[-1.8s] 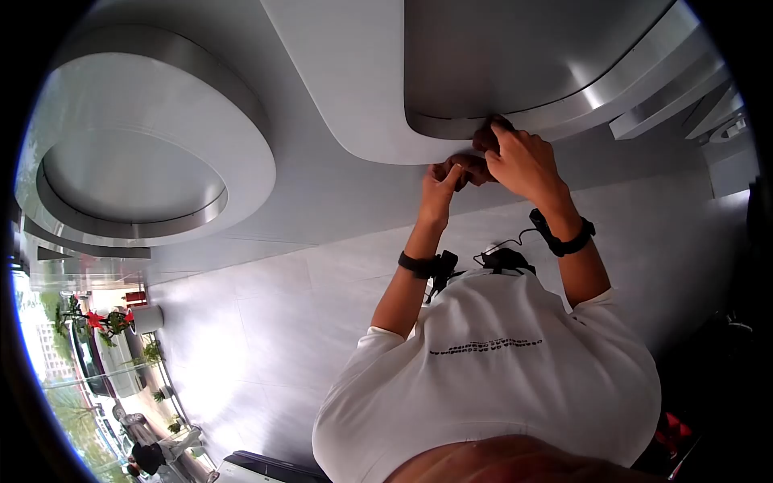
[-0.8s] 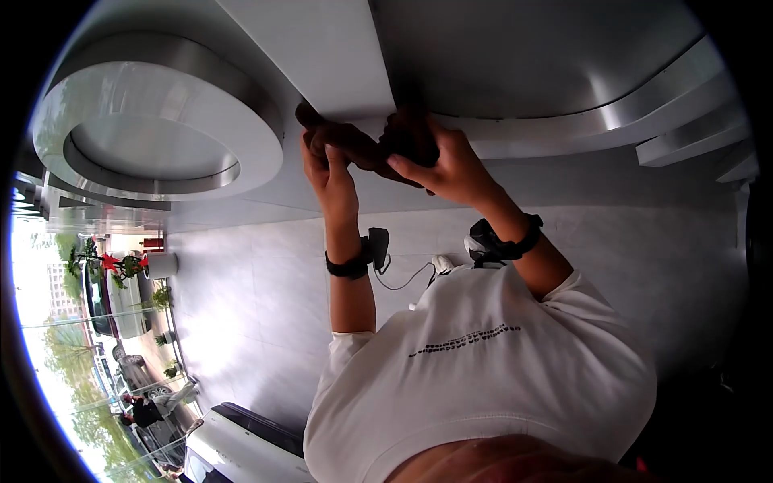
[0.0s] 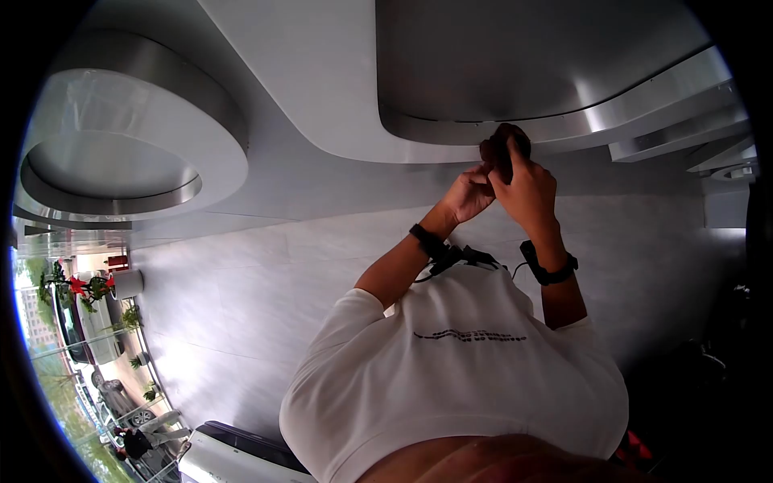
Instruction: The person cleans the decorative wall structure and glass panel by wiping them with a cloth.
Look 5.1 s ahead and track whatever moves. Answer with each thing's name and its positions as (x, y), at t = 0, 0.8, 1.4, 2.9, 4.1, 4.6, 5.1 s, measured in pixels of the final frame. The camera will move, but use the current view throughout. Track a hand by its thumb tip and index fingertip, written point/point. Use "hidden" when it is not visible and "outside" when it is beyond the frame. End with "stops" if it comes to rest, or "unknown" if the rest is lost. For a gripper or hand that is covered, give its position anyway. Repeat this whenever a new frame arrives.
brown cloth: (500, 150) (429, 160) (455, 152) (346, 146) (402, 145) (501, 153) (414, 164)
left hand: (487, 178)/(499, 162) (411, 198)/(408, 163) (445, 192)/(451, 163) (317, 163)/(293, 118) (386, 173)/(392, 167) (467, 155)/(485, 147) (376, 174)/(386, 161)
right hand: (493, 171)/(509, 135) (436, 173)/(448, 135) (457, 176)/(466, 134) (374, 154)/(380, 100) (428, 166)/(427, 149) (511, 175)/(520, 142) (423, 188)/(428, 143)

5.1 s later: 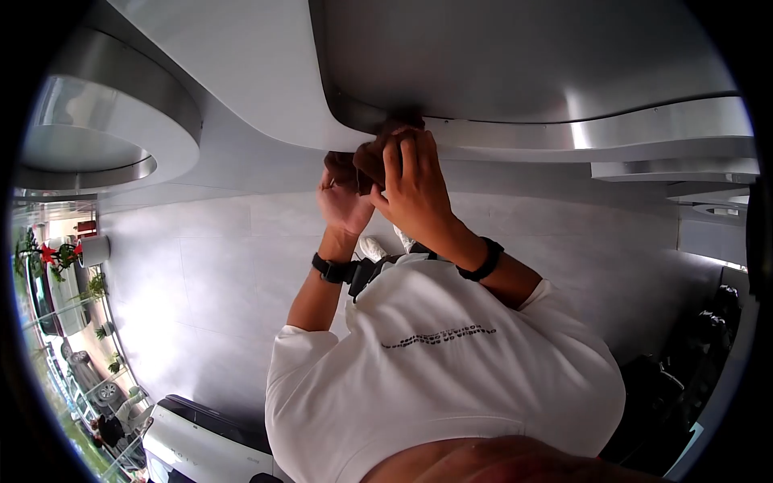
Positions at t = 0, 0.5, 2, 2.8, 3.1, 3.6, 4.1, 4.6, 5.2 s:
brown cloth: (372, 157) (362, 161) (310, 189) (240, 204) (174, 197) (200, 174) (201, 165) (162, 166) (119, 177)
left hand: (332, 163)/(343, 150) (318, 167)/(325, 141) (280, 193)/(284, 161) (190, 223)/(208, 199) (145, 203)/(142, 182) (160, 185)/(153, 164) (169, 177)/(154, 158) (166, 184)/(151, 164) (128, 196)/(115, 194)
right hand: (379, 185)/(388, 137) (391, 190)/(397, 147) (352, 227)/(345, 186) (264, 223)/(256, 199) (204, 233)/(202, 192) (249, 186)/(263, 184) (248, 163)/(249, 167) (160, 196)/(156, 181) (134, 198)/(119, 184)

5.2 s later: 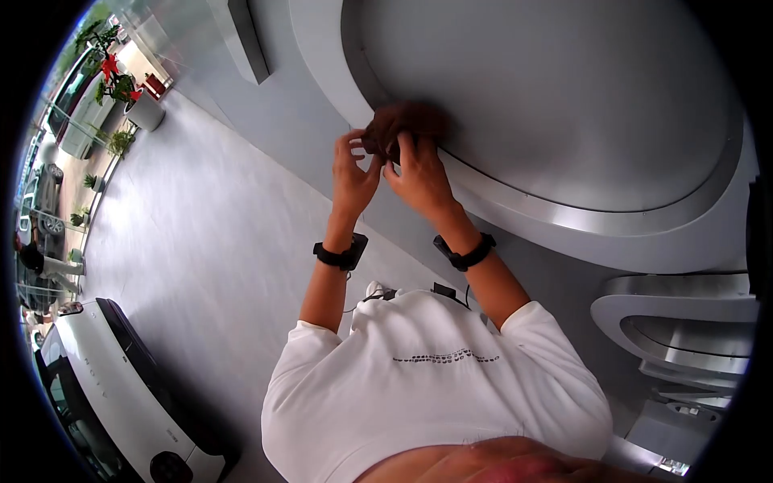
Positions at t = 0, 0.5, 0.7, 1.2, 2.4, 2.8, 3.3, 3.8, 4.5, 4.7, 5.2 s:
brown cloth: (399, 126) outside outside (354, 65) (527, 219) (493, 202) (567, 216) (708, 180) outside outside outside
left hand: (380, 154)/(365, 131) (358, 109)/(320, 80) (378, 113)/(325, 81) (376, 113)/(337, 77) (514, 233)/(550, 196) (466, 212)/(485, 187) (573, 201)/(568, 192) (714, 131)/(709, 133) outside unknown
right hand: (390, 165)/(396, 134) (330, 12)/(367, 2) outside (329, 94)/(350, 83) (521, 234)/(534, 219) (595, 255)/(599, 265) (621, 265)/(617, 282) (537, 266)/(531, 273) (576, 262)/(571, 259) (596, 271)/(603, 267) (601, 264)/(629, 270)

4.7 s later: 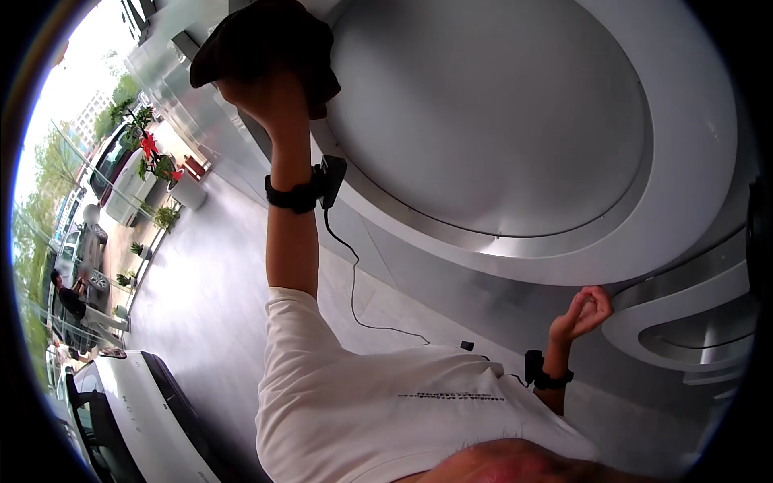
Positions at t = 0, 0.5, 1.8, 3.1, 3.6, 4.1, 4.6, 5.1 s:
brown cloth: (273, 51) (249, 59) (627, 276) (482, 273) (402, 240) (268, 134) (261, 135) (234, 118)
left hand: (268, 36)/(242, 31) (249, 51)/(240, 53) (599, 284)/(647, 297) (461, 286)/(455, 273) (402, 250)/(417, 259) (269, 159)/(273, 133) (261, 159)/(251, 160) (223, 140)/(228, 120)
right hand: (582, 293)/(590, 287) (584, 284)/(615, 281) (587, 313)/(630, 289) (487, 289)/(495, 299) (407, 239)/(416, 247) (281, 166)/(302, 123) (269, 167)/(277, 134) (228, 131)/(235, 110)

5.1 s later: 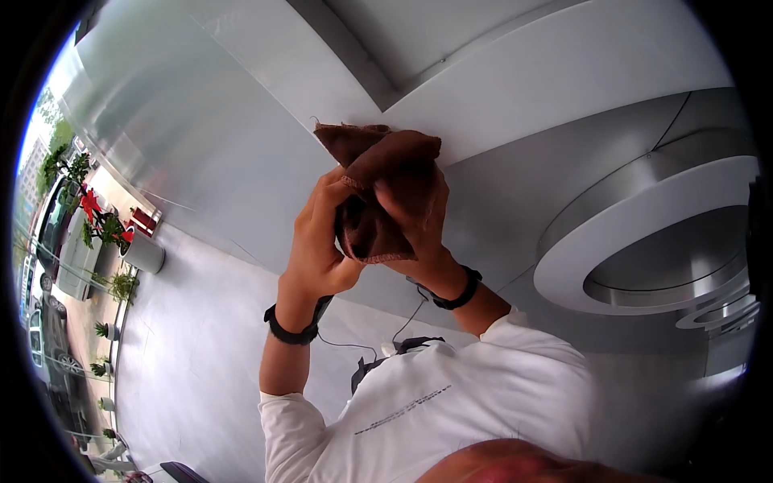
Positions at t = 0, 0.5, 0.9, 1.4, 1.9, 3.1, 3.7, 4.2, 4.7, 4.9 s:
brown cloth: (382, 181) (514, 89) hidden (556, 21) hidden (382, 223) (360, 236) (355, 200) (343, 250) (357, 226)
left hand: (374, 241)/(358, 184) (357, 208)/(347, 189) (339, 230)/(345, 212) (348, 228)/(346, 206) (343, 229)/(343, 204) (345, 230)/(337, 209) (351, 266)/(330, 222) (358, 238)/(338, 182) (342, 265)/(339, 239) (341, 244)/(334, 213)
right hand: (352, 210)/(377, 159) (528, 118)/(511, 63) unknown

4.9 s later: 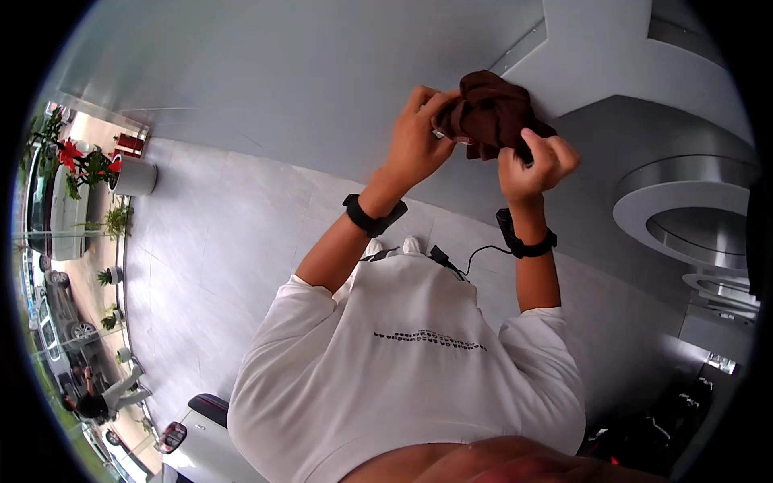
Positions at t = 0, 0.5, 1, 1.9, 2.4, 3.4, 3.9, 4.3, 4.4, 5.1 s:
brown cloth: (493, 114) (426, 146) (260, 15) (158, 57) (175, 73) (135, 72) (141, 103) (107, 89) (107, 88) (92, 85)
left hand: (458, 130)/(458, 92) (413, 157)/(417, 130) (228, 42)/(192, 30) (160, 63)/(137, 65) (176, 88)/(167, 75) (135, 85)/(135, 68) (136, 109)/(133, 101) (103, 118)/(99, 110) (103, 119)/(99, 111) (85, 90)/(83, 87)
right hand: (520, 136)/(523, 129) (418, 163)/(428, 140) (318, 28)/(309, 36) (158, 62)/(160, 60) (181, 72)/(183, 80) (134, 71)/(138, 67) (144, 107)/(144, 103) (115, 85)/(116, 79) (116, 84)/(119, 77) (94, 96)/(96, 89)

